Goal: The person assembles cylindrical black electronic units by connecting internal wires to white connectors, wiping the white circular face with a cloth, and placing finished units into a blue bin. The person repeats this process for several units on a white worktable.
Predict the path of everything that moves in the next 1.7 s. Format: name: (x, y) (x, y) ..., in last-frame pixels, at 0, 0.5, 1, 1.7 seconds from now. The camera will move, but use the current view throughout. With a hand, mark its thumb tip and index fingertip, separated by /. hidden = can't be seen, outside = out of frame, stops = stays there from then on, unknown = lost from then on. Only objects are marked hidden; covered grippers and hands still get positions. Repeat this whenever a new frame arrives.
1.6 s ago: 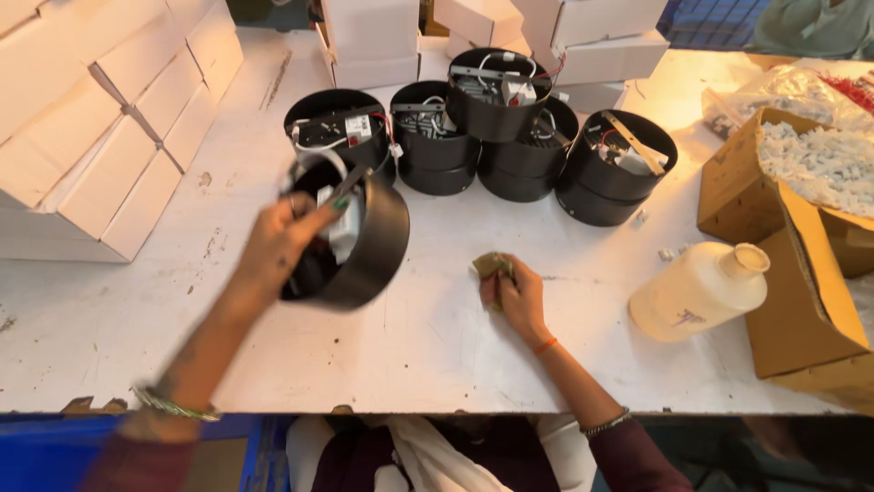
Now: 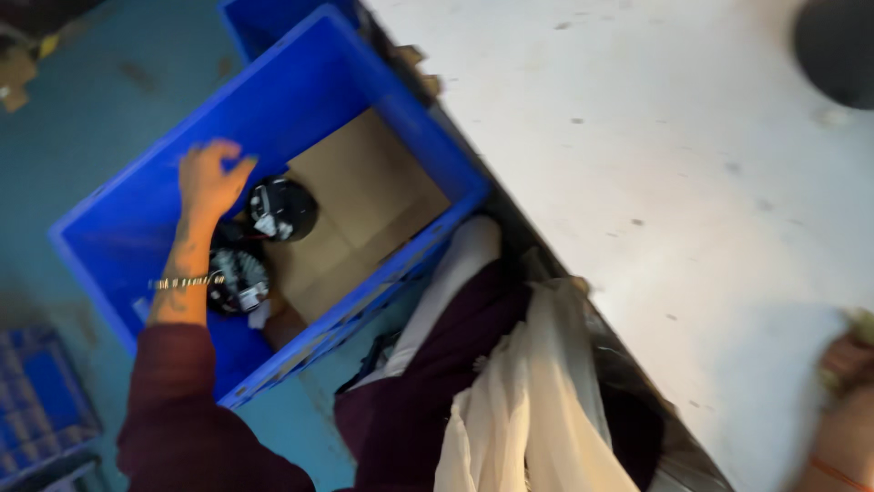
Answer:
black cylindrical electronic unit: (236, 280) (221, 264) (262, 272) hidden
small green patterned cloth: (849, 348) hidden hidden (860, 391)
left hand: (268, 147)/(249, 141) (244, 259)/(211, 258) (260, 253)/(253, 249) (515, 202)/(528, 179)

